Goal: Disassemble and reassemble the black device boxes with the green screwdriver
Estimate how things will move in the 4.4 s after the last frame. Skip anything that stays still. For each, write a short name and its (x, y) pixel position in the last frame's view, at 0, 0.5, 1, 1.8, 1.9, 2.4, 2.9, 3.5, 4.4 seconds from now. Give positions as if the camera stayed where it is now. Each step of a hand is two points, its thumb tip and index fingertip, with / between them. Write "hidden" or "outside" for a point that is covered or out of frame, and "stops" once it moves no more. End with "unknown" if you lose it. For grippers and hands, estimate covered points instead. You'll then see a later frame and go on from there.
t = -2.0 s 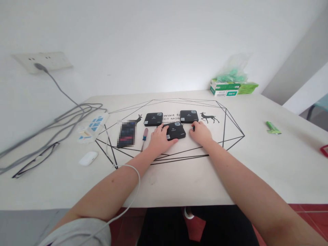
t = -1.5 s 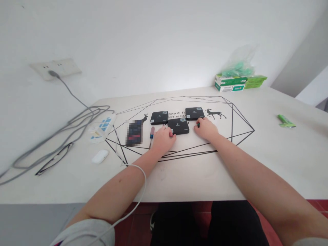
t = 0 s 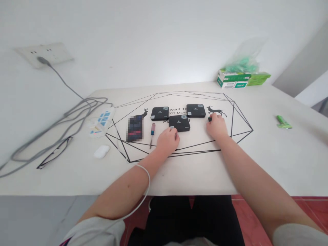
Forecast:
black device box: (179, 123) (179, 119) (178, 116) stops
black device box: (196, 111) (196, 111) (196, 111) (195, 110) (195, 113) (197, 119) (197, 122) (198, 126) (190, 137)
green and black screwdriver: (210, 119) (218, 114) (218, 112) (213, 118) (213, 118) (213, 118) hidden hidden (211, 114)
left hand: (176, 135)/(177, 135) (178, 131)/(180, 128) (177, 128)/(178, 126) (178, 128)/(179, 120) (178, 128)/(178, 120) (180, 136)/(178, 134) (183, 137)/(176, 132) (192, 144)/(192, 125) (190, 149)/(187, 128)
right hand: (211, 123)/(211, 117) (212, 117)/(211, 113) (211, 116)/(211, 112) (189, 119)/(191, 111) (188, 121)/(191, 116) (186, 125)/(196, 119) unknown

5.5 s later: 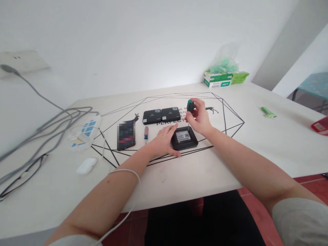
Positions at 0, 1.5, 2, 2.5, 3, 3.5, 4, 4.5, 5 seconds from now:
right hand: (187, 113)/(189, 99) (194, 110)/(188, 102) (195, 108)/(186, 107) (189, 112)/(189, 102) (196, 109)/(186, 107) (189, 112)/(187, 102) (196, 109)/(186, 107) (185, 114)/(187, 105) (197, 109)/(187, 106)

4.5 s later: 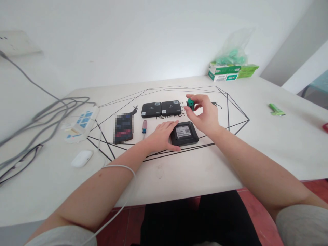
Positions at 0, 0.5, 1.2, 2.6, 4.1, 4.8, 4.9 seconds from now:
left hand: (182, 151)/(179, 121) (181, 150)/(179, 121) (181, 147)/(172, 121) stops
right hand: (186, 109)/(189, 99) (199, 103)/(189, 100) (191, 103)/(194, 94) (188, 106)/(193, 96) (191, 106)/(192, 95) stops

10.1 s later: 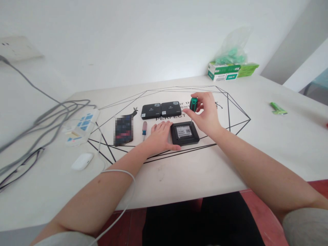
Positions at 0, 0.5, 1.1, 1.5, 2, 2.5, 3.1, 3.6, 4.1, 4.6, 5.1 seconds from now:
right hand: (186, 110)/(191, 96) (191, 111)/(191, 95) (192, 109)/(194, 93) (192, 111)/(191, 95) (190, 108)/(192, 95) (188, 109)/(192, 96) (193, 109)/(193, 95) (194, 108)/(194, 94) (193, 110)/(193, 96) (187, 111)/(190, 97) (187, 111)/(190, 97)

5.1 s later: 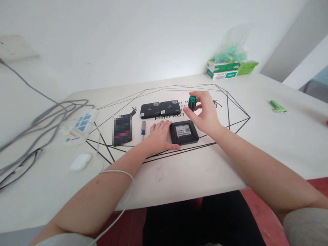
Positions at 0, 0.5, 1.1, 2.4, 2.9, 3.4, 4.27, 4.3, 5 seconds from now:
right hand: (186, 110)/(188, 95) (187, 109)/(189, 96) (190, 109)/(190, 95) (191, 107)/(192, 93) (188, 108)/(193, 93) (192, 108)/(194, 94) (191, 109)/(194, 93) (191, 109)/(194, 93) (193, 106)/(196, 90)

